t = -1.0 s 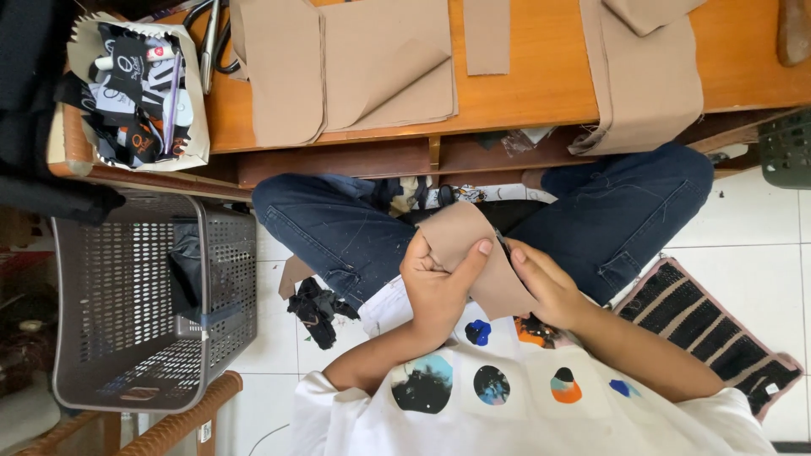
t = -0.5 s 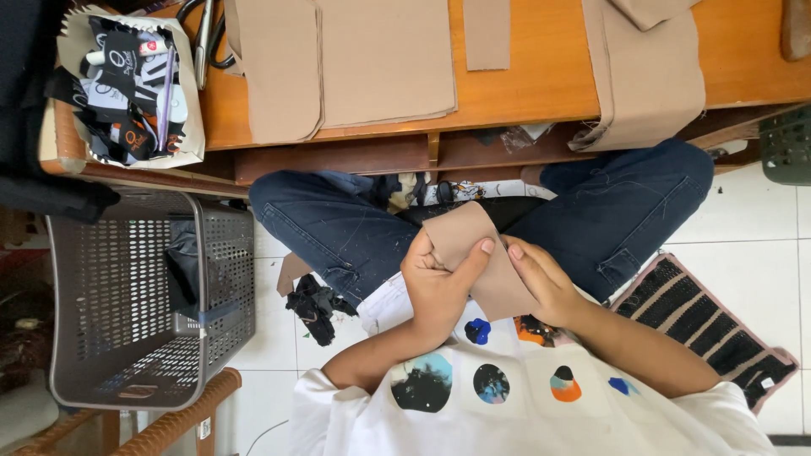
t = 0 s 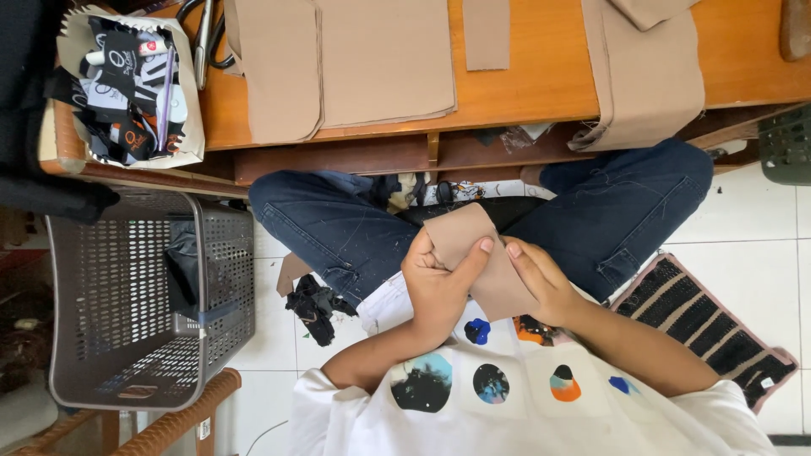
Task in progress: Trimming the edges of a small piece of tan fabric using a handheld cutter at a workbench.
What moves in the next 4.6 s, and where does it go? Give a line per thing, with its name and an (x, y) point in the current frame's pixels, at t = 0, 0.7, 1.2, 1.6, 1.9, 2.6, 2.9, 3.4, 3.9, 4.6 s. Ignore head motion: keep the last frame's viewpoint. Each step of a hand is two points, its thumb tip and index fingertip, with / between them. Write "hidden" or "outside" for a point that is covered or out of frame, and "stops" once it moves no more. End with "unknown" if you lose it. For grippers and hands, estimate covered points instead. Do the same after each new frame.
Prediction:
right hand: (520, 254)/(500, 242) (528, 252)/(511, 240) (528, 252)/(510, 244) (525, 251)/(505, 244) (523, 250)/(507, 242) (525, 251)/(508, 244) (525, 252)/(508, 245) (522, 252)/(505, 247) (524, 253)/(506, 248) (516, 236)/(521, 269)

